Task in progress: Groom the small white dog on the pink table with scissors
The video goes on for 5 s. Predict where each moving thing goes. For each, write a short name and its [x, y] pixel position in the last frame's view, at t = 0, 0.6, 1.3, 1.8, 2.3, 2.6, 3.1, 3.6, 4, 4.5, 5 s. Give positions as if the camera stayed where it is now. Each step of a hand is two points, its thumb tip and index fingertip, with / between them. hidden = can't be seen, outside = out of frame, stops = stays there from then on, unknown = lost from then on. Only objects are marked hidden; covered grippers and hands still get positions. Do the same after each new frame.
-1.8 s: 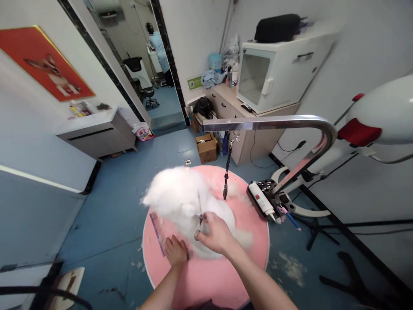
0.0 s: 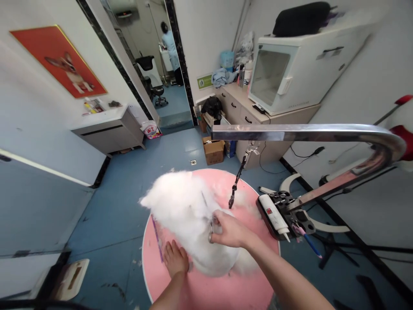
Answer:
metal grooming scissors: [210, 217] [208, 208] [216, 217] [221, 218] [217, 209] [219, 214] [218, 220] [209, 210] [206, 207] [205, 226] [209, 228]
right hand: [216, 234]/[215, 224] [213, 222]/[209, 212] [224, 231]/[222, 222] [224, 236]/[223, 225] [222, 225]/[218, 215] [224, 229]/[223, 222] [225, 235]/[221, 227] [220, 229]/[217, 220] [217, 220]/[210, 213] [214, 237]/[209, 226] [212, 238]/[208, 228]

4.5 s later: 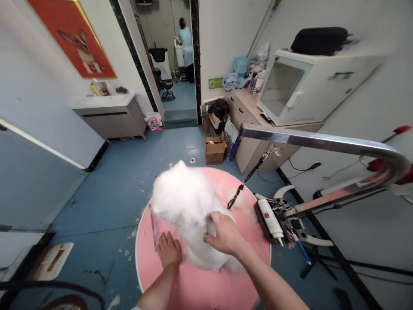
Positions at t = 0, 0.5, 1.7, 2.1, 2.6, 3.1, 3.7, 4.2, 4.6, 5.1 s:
metal grooming scissors: [206, 220] [211, 223] [207, 186] [210, 189] [216, 194] [219, 201] [220, 210] [223, 209] [221, 215] [222, 203]
right hand: [214, 232]/[211, 221] [213, 233]/[210, 223] [213, 199]/[208, 190] [216, 202]/[213, 193] [221, 205]/[215, 198] [227, 212]/[219, 203] [227, 223]/[222, 213] [227, 223]/[221, 213] [227, 226]/[221, 215] [226, 215]/[218, 207]

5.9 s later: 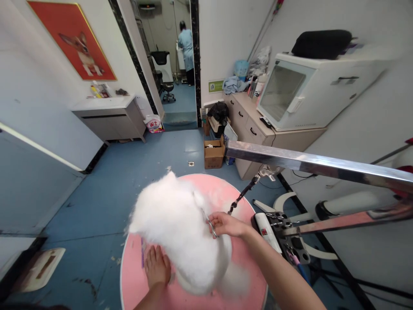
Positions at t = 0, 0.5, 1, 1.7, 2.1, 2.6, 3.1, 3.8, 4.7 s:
metal grooming scissors: [208, 221] [211, 230] [212, 239] [209, 242] [206, 243] [204, 238] [201, 237] [188, 238] [169, 244]
left hand: [162, 256]/[157, 247] [161, 256]/[156, 247] [162, 257]/[157, 247] [162, 257]/[157, 247] [162, 255]/[157, 247] [163, 254]/[158, 246] [164, 255]/[159, 244] [164, 255]/[159, 245] [149, 219]/[157, 215]
right hand: [215, 236]/[209, 224] [216, 246]/[211, 234] [212, 258]/[211, 246] [210, 263]/[211, 251] [209, 262]/[206, 248] [205, 262]/[206, 250] [206, 251]/[202, 245] [192, 260]/[192, 245] [168, 264]/[171, 252]

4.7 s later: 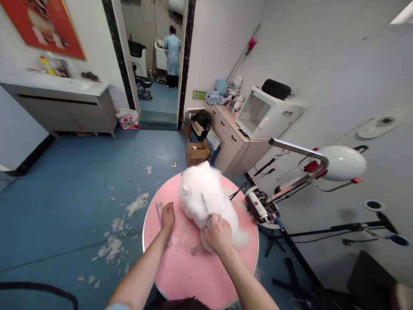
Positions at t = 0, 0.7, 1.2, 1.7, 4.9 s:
metal grooming scissors: [208, 214] [201, 216] [190, 226] [174, 225] [184, 202]
right hand: [212, 225]/[210, 218] [201, 230]/[200, 223] [188, 236]/[189, 229] [169, 241]/[174, 236] [179, 196]/[188, 200]

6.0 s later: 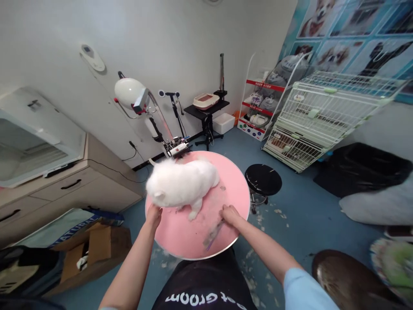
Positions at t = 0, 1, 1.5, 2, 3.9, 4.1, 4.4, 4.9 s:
metal grooming scissors: [222, 213] [227, 258] [228, 221] [222, 253] hidden [188, 209] [193, 196] [199, 195]
purple grooming comb: [214, 234] [214, 233] [226, 201] [227, 225] [151, 239] stops
left hand: [166, 198]/[162, 191] [163, 181]/[163, 178] unknown
right hand: [221, 216]/[220, 218] [231, 251]/[227, 244] [236, 224]/[234, 223] [219, 243]/[221, 241] unknown

